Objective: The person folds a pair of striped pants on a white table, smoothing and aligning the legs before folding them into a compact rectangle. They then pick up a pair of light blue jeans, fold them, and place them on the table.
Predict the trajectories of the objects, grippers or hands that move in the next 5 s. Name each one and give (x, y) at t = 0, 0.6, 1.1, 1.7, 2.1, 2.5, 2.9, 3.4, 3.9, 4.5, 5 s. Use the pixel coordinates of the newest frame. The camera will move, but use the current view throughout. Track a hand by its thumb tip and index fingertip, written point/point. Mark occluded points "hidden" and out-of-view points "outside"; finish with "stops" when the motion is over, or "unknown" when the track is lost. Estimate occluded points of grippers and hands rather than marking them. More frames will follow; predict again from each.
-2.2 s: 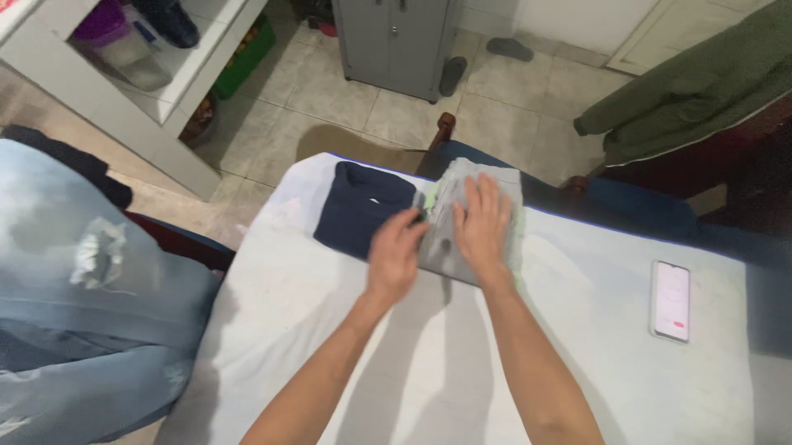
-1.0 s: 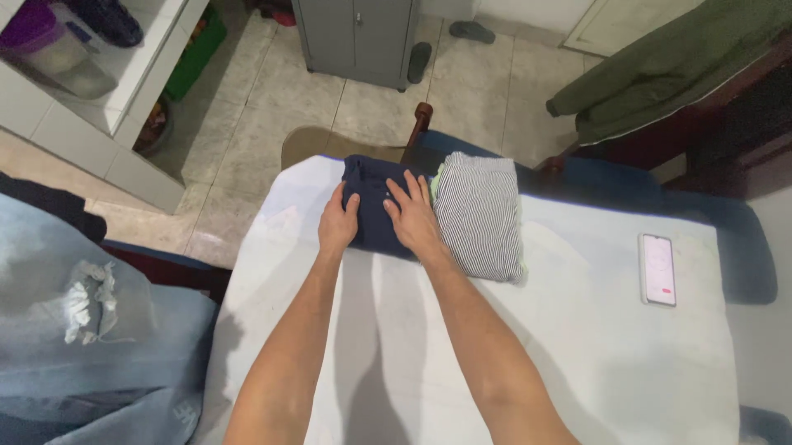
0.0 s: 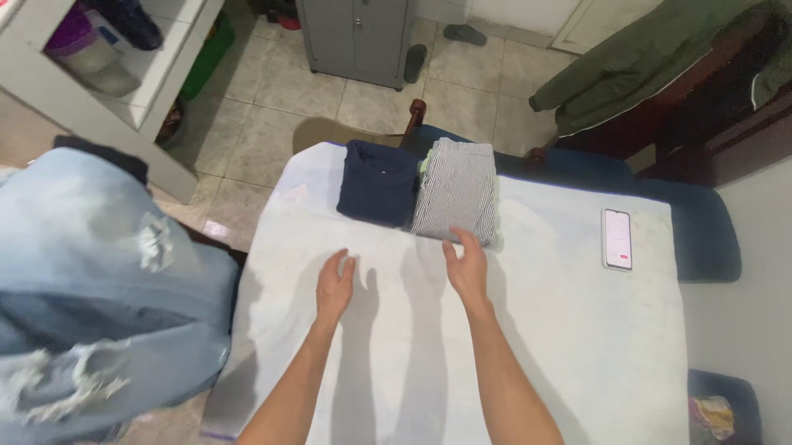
light blue ripped jeans with white lettering: (105, 297) (105, 297) (105, 297) (105, 297) (92, 266) (107, 259) (86, 234) (182, 122) (316, 260) (293, 285) (337, 280)
left hand: (351, 257)/(345, 250) (382, 335)/(390, 328) (355, 374)/(359, 359) (42, 424)/(50, 410) outside outside outside outside outside outside outside/(138, 424)
right hand: (447, 240)/(451, 227) (431, 334)/(425, 324) (374, 383)/(367, 370) (119, 431)/(121, 395) outside outside outside outside (130, 384)/(122, 327) (153, 404)/(164, 395) (225, 444)/(239, 434)

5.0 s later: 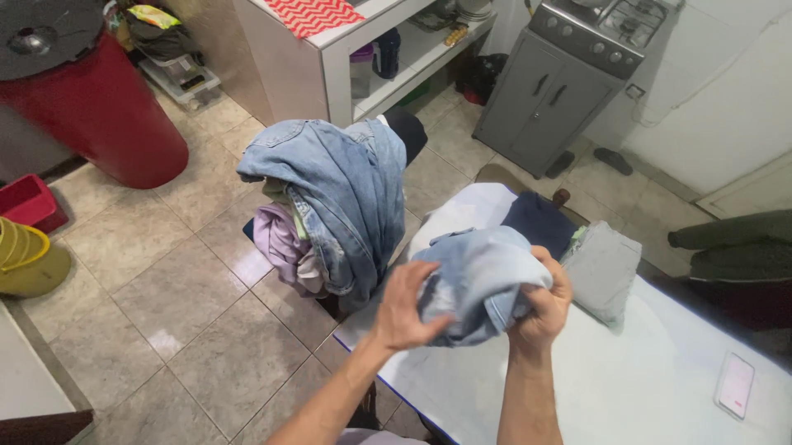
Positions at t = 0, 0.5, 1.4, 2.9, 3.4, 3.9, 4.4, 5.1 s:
light blue ripped jeans with white lettering: (480, 282) (548, 345) (534, 340) (532, 390) (527, 396) (561, 367) (564, 402) (549, 408)
left hand: (457, 318)/(439, 265) (497, 305)/(483, 291) (580, 343)/(608, 322) (530, 356)/(533, 335) (574, 365)/(556, 368) (579, 336)/(565, 312) (588, 410)/(583, 387) (585, 401)/(566, 392)
right hand: (524, 286)/(527, 287) (660, 392)/(661, 397) outside/(594, 414) outside/(594, 421) (586, 395)/(585, 391) (627, 398)/(630, 403) (608, 395)/(612, 397) (576, 427)/(588, 421)

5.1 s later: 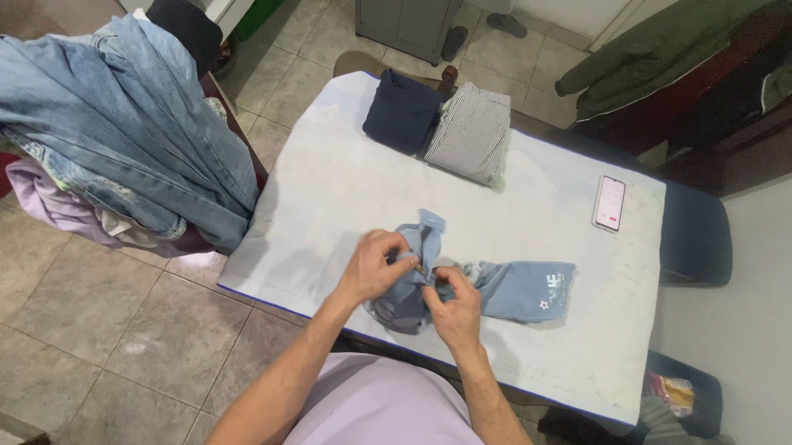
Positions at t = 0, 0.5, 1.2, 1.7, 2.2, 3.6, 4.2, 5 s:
light blue ripped jeans with white lettering: (427, 278) (429, 279) (461, 250) (469, 248) (469, 241) (464, 247) (454, 253) (453, 246)
left hand: (420, 259)/(403, 258) (419, 273)/(414, 263) (460, 257)/(436, 261) (458, 273)/(448, 259) (465, 267)/(452, 260) (453, 251)/(434, 233) (436, 257)/(421, 242) (448, 280)/(430, 275)
right hand: (425, 286)/(431, 276) (429, 282)/(433, 275) (461, 269)/(470, 279) (469, 273)/(474, 259) (482, 242)/(497, 238) (449, 271)/(448, 262) (442, 273)/(442, 271) (455, 257)/(456, 258)

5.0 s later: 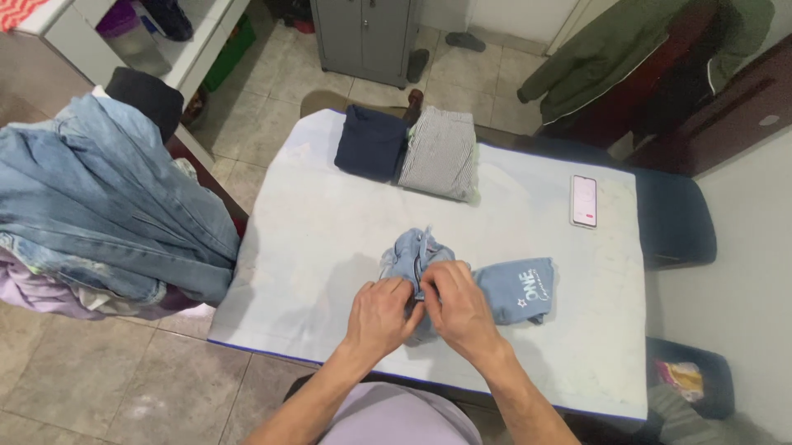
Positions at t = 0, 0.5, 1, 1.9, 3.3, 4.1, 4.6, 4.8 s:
light blue ripped jeans with white lettering: (423, 272) (416, 292) (410, 277) (402, 300) (397, 309) (402, 314) (411, 320) (411, 320)
left hand: (425, 305)/(408, 303) (414, 332)/(393, 335) (417, 324)/(394, 328) (390, 259)/(378, 273) (393, 267)/(395, 278) (400, 288)/(399, 276) stops
right hand: (424, 284)/(426, 285) (433, 263)/(433, 268) (435, 250)/(440, 246) (412, 275)/(415, 275) (398, 280)/(396, 262) (402, 276)/(403, 276) (397, 270)/(399, 270) (395, 275)/(399, 270)

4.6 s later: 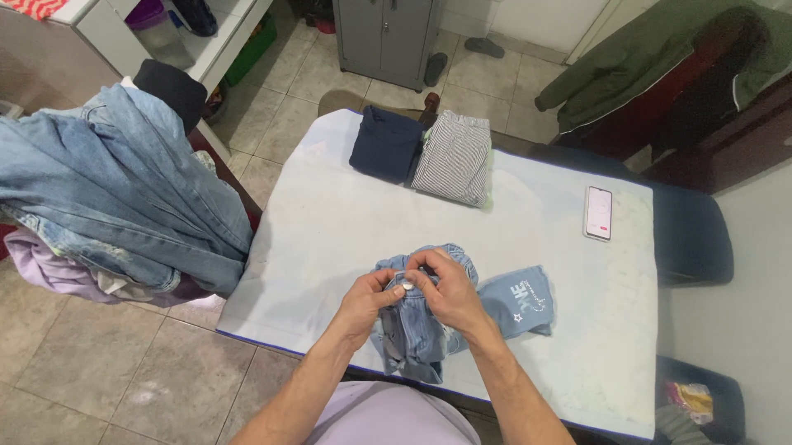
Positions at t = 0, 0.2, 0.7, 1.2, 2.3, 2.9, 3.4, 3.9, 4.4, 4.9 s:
light blue ripped jeans with white lettering: (418, 321) (419, 321) (421, 322) (422, 319) (407, 301) (392, 279) (395, 271) (395, 270) (387, 278) (379, 288)
left hand: (408, 289)/(410, 281) (405, 291)/(405, 281) (411, 295)/(417, 285) (402, 273)/(409, 269) (401, 263)/(404, 262) (326, 241)/(370, 252) (373, 257)/(376, 240) (346, 234)/(355, 218) (327, 217)/(329, 213) (290, 218)/(288, 219)
right hand: (407, 271)/(409, 271) (405, 276)/(409, 271) (407, 274)/(415, 283) (407, 261)/(413, 269) (397, 278)/(410, 259) (431, 292)/(417, 281) (408, 307)/(440, 245) (426, 303)/(434, 278) (450, 331)/(452, 312) (460, 314)/(463, 305)

